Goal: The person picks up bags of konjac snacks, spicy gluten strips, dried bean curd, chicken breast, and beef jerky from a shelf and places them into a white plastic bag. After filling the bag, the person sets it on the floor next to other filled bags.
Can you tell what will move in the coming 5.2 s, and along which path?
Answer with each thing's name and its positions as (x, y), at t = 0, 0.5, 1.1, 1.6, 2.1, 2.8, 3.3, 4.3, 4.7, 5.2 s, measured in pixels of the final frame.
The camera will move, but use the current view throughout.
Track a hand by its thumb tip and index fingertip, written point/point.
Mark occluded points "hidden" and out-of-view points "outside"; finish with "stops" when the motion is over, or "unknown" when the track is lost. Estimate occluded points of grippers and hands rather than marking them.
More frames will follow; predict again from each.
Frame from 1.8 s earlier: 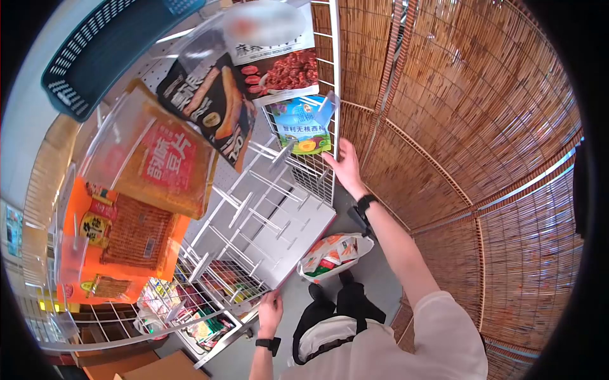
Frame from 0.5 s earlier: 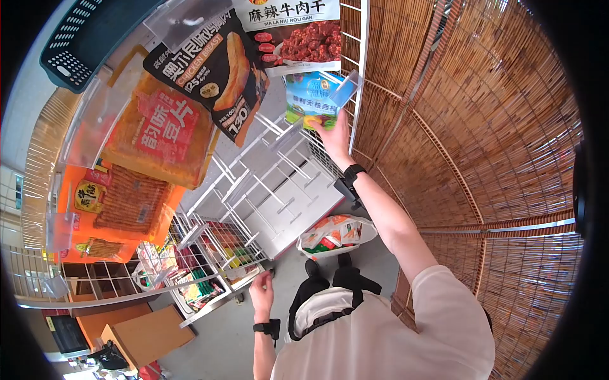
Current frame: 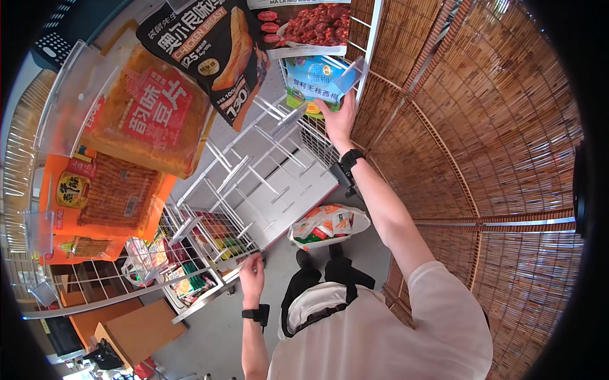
blue and green prune pouches: (315, 86) (316, 85) (310, 96) (337, 115) (319, 209) (323, 256) (324, 251) (314, 231) (323, 226) (320, 227)
left hand: (259, 259)/(259, 256) (266, 247)/(266, 243) (261, 244)/(254, 233) (272, 231)/(266, 217) (300, 246)/(287, 211) (308, 277)/(307, 253) (315, 259)/(313, 252) (299, 240)/(299, 241) stops
right hand: (318, 100)/(340, 85) (315, 103)/(337, 93) (310, 106)/(314, 101) (333, 127)/(337, 120) (323, 225)/(322, 209) (324, 268)/(327, 258) (326, 261)/(325, 255) (314, 232)/(313, 233) (325, 230)/(324, 226) (318, 231)/(320, 229)

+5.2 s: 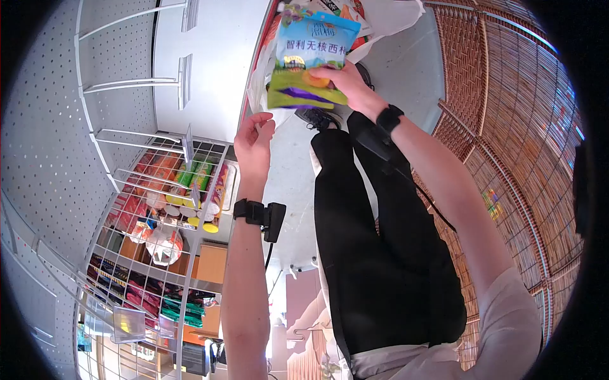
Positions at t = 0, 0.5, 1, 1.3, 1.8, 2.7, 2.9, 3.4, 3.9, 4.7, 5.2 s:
blue and green prune pouches: (310, 57) (343, 27) (303, 52) (309, 51) stops
white plastic bag: (328, 38) (314, 54) (326, 38) (327, 44) (337, 30) (323, 59) stops
right hand: (313, 72)/(313, 63) (349, 31)/(347, 28) (297, 67)/(307, 61) (302, 99)/(320, 97) (422, 21)/outside outside unknown

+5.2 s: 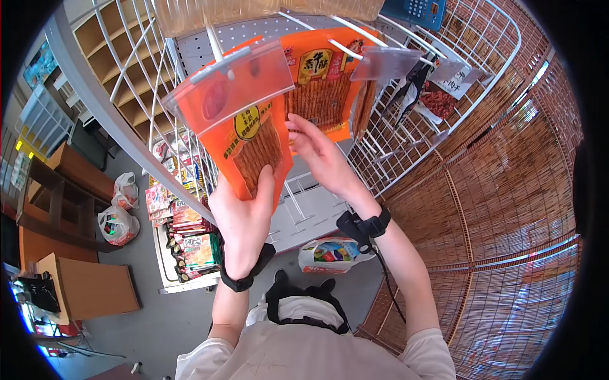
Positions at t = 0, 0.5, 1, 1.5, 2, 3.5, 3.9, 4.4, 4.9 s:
small orange spicy strip packets: (245, 128) (274, 184) (351, 233) (402, 254) (371, 265) (328, 255) (329, 251) (336, 258) (347, 253)
left hand: (265, 171)/(251, 155) (286, 235)/(269, 219) (349, 263)/(339, 244) (393, 270)/(393, 264) (363, 270)/(356, 269) (321, 247)/(321, 247) stops
right hand: (293, 142)/(293, 117) (341, 128)/(312, 110) (346, 271)/(353, 235) (401, 277)/(402, 258) (377, 276)/(375, 272) (327, 255)/(328, 259) (327, 252)/(328, 252) (339, 261)/(339, 260) (353, 254)/(352, 255)

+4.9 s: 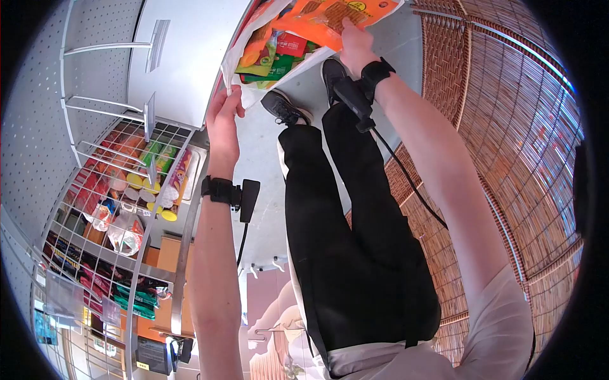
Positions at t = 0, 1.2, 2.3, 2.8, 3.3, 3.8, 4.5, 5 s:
small orange spicy strip packets: (328, 17) (273, 48) (282, 25) stops
white plastic bag: (290, 46) (302, 43) (299, 27) stops
left hand: (237, 89)/(243, 90) (242, 92)/(248, 93) (262, 126)/(239, 112) (306, 366)/(288, 348) unknown
right hand: (343, 17)/(343, 18) (266, 66)/(269, 71) (429, 72)/(427, 59) (507, 304)/(514, 254) unknown

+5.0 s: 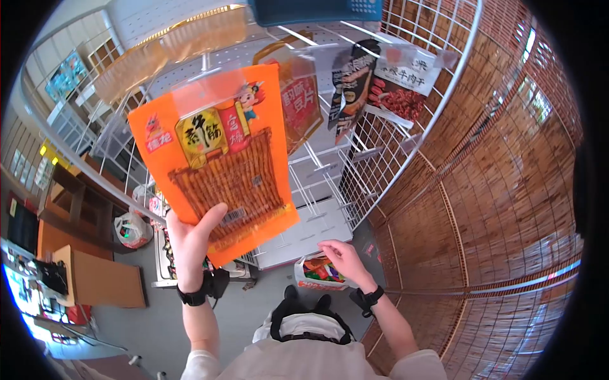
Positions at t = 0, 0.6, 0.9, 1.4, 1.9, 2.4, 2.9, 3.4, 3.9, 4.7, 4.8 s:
large orange gluten strip packets: (221, 163) (342, 235) (368, 251) (347, 274) (333, 282) (342, 272) (333, 267) (327, 264) (325, 266) (335, 269) (333, 267)
left hand: (221, 206)/(211, 187) (334, 258)/(329, 249) (336, 256)/(341, 257) (328, 275)/(327, 276) (315, 284)/(312, 288) (306, 266)/(296, 258) (305, 262)/(305, 266) stops
right hand: (326, 248)/(322, 244) (344, 266)/(354, 237) (366, 278)/(374, 263) (343, 293)/(346, 288) (335, 292)/(336, 289) (342, 281)/(343, 280) (330, 273)/(333, 273) (322, 269)/(320, 270) (321, 273)/(319, 275) (336, 276)/(337, 277) (333, 277)/(333, 278)

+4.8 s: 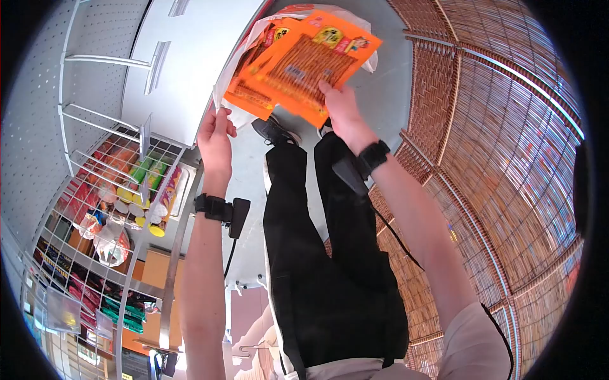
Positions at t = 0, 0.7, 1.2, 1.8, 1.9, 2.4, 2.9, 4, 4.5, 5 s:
large orange gluten strip packets: (306, 66) (280, 58) (286, 58) stops
white plastic bag: (285, 62) (289, 61) (300, 55) (305, 52) (306, 48) (306, 67) (293, 65) stops
left hand: (221, 109)/(232, 113) (230, 103)/(241, 105) (261, 93)/(266, 95) (257, 99)/(267, 107) (265, 108)/(269, 120) (228, 123)/(240, 131) (227, 121)/(232, 116) outside unknown
right hand: (323, 80)/(321, 78) (289, 65)/(290, 67) (325, 70)/(341, 62) (374, 25)/(372, 28) (374, 25)/(370, 26) (385, 44)/(377, 50) (351, 35)/(345, 17) (411, 287)/(410, 265) unknown

